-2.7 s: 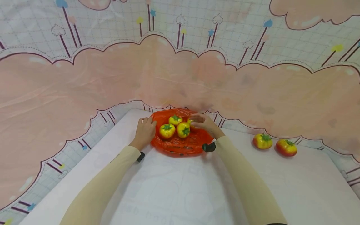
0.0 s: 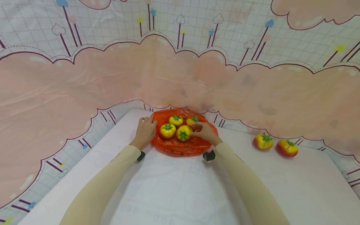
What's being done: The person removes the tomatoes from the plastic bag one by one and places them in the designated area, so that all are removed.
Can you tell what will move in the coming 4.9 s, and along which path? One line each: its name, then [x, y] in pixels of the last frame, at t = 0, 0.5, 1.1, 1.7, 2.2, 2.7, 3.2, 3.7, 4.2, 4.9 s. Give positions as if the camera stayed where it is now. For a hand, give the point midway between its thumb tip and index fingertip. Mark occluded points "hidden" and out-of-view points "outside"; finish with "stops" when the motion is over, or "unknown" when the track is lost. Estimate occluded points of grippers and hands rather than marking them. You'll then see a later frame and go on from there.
yellow-red tomato: [184, 133] [184, 132] [184, 132] [184, 132] [184, 133] [183, 133] [183, 132] [184, 132] [184, 132] [187, 126]

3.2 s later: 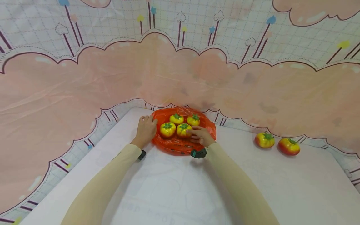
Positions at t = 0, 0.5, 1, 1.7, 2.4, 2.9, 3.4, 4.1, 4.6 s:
yellow-red tomato: [184, 131] [185, 131] [185, 130] [188, 125] [193, 126] [200, 134] [215, 140] [241, 142] [260, 140]
right hand: [185, 129] [187, 128] [188, 128] [191, 124] [195, 125] [202, 132] [216, 137] [242, 139] [262, 136]

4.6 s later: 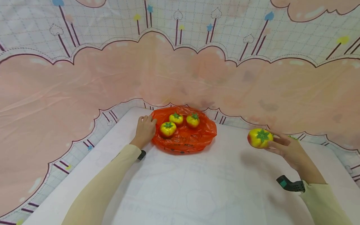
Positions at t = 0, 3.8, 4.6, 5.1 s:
yellow-red tomato: [260, 138] [315, 155] stops
right hand: [262, 134] [323, 156] [328, 158] [333, 159]

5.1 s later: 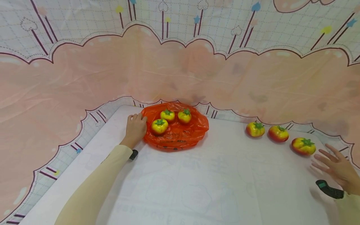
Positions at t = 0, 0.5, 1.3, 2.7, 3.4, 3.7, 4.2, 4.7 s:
right hand: [320, 148] [303, 134] [252, 117] [193, 104] [184, 109] [183, 112] [182, 114] [181, 116]

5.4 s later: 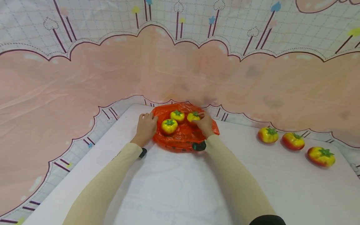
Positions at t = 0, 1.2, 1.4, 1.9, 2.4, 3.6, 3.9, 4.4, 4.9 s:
yellow-red tomato: [193, 117] [192, 122] [191, 122] [189, 124] [187, 126] [186, 127] [186, 127] [186, 127] [187, 124]
right hand: [191, 118] [188, 121] [188, 121] [187, 122] [186, 125] [184, 125] [183, 125] [183, 124] [185, 122]

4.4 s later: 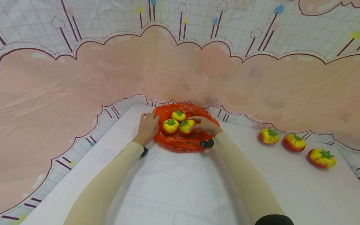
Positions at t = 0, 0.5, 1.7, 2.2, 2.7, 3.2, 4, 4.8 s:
yellow-red tomato: [187, 127] [188, 125] [195, 124] [201, 125] [208, 127] [216, 129] [242, 130] [287, 134]
right hand: [184, 124] [186, 122] [195, 121] [200, 122] [207, 125] [216, 127] [242, 128] [290, 134]

